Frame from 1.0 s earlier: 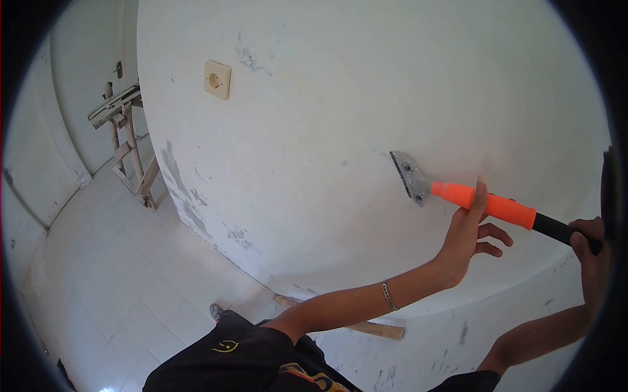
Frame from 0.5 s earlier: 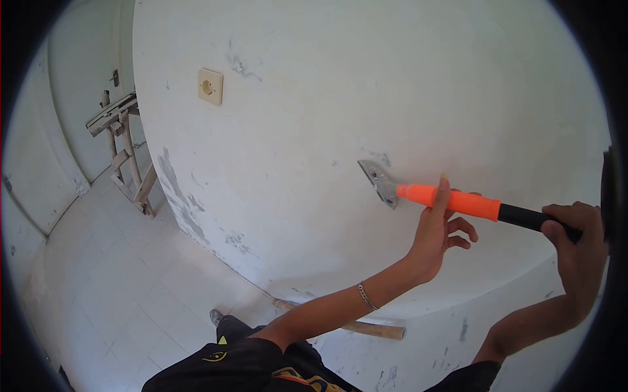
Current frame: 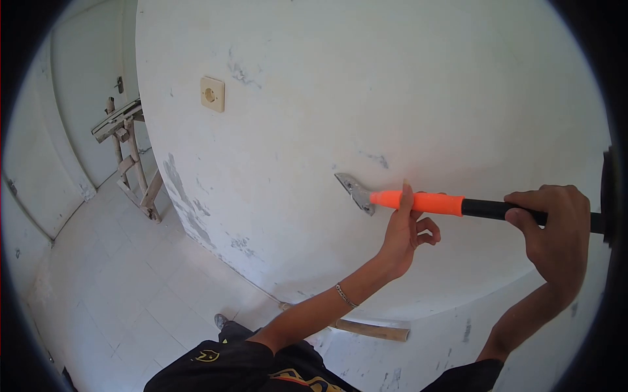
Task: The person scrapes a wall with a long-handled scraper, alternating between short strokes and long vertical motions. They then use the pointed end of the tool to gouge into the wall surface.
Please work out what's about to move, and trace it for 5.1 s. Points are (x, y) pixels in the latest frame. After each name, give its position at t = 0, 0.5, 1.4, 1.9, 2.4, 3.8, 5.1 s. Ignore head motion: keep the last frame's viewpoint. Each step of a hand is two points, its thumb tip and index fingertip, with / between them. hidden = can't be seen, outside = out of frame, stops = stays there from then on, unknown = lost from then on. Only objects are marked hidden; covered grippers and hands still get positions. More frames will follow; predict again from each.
orange and black long-handled scraper: (491, 209) (486, 202) (410, 199) (368, 209) (364, 208) (387, 274) (387, 196)
left hand: (415, 182)/(446, 201) (401, 175)/(429, 199) (337, 168)/(372, 187) (301, 184)/(332, 196) (297, 177)/(327, 194) (389, 227)/(394, 230) (380, 165)/(402, 183)
right hand: (530, 214)/(534, 198) (515, 216)/(516, 203) (439, 197)/(442, 190) (385, 211)/(391, 200) (377, 219)/(378, 203) (384, 293)/(391, 283) (383, 231)/(388, 218)

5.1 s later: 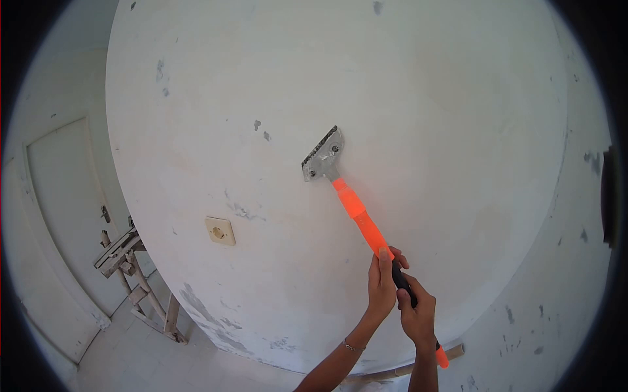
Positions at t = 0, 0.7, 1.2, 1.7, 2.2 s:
orange and black long-handled scraper: (396, 269) (411, 235) (414, 252) (371, 224) (375, 245)
left hand: (384, 253)/(403, 254) (433, 246)/(430, 221) (424, 245)/(424, 227) (392, 222)/(391, 204) (396, 242)/(397, 225)
right hand: (404, 292)/(403, 281) (425, 267)/(423, 258) (421, 269)/(419, 260) (388, 255)/(386, 250) (391, 274)/(390, 260)

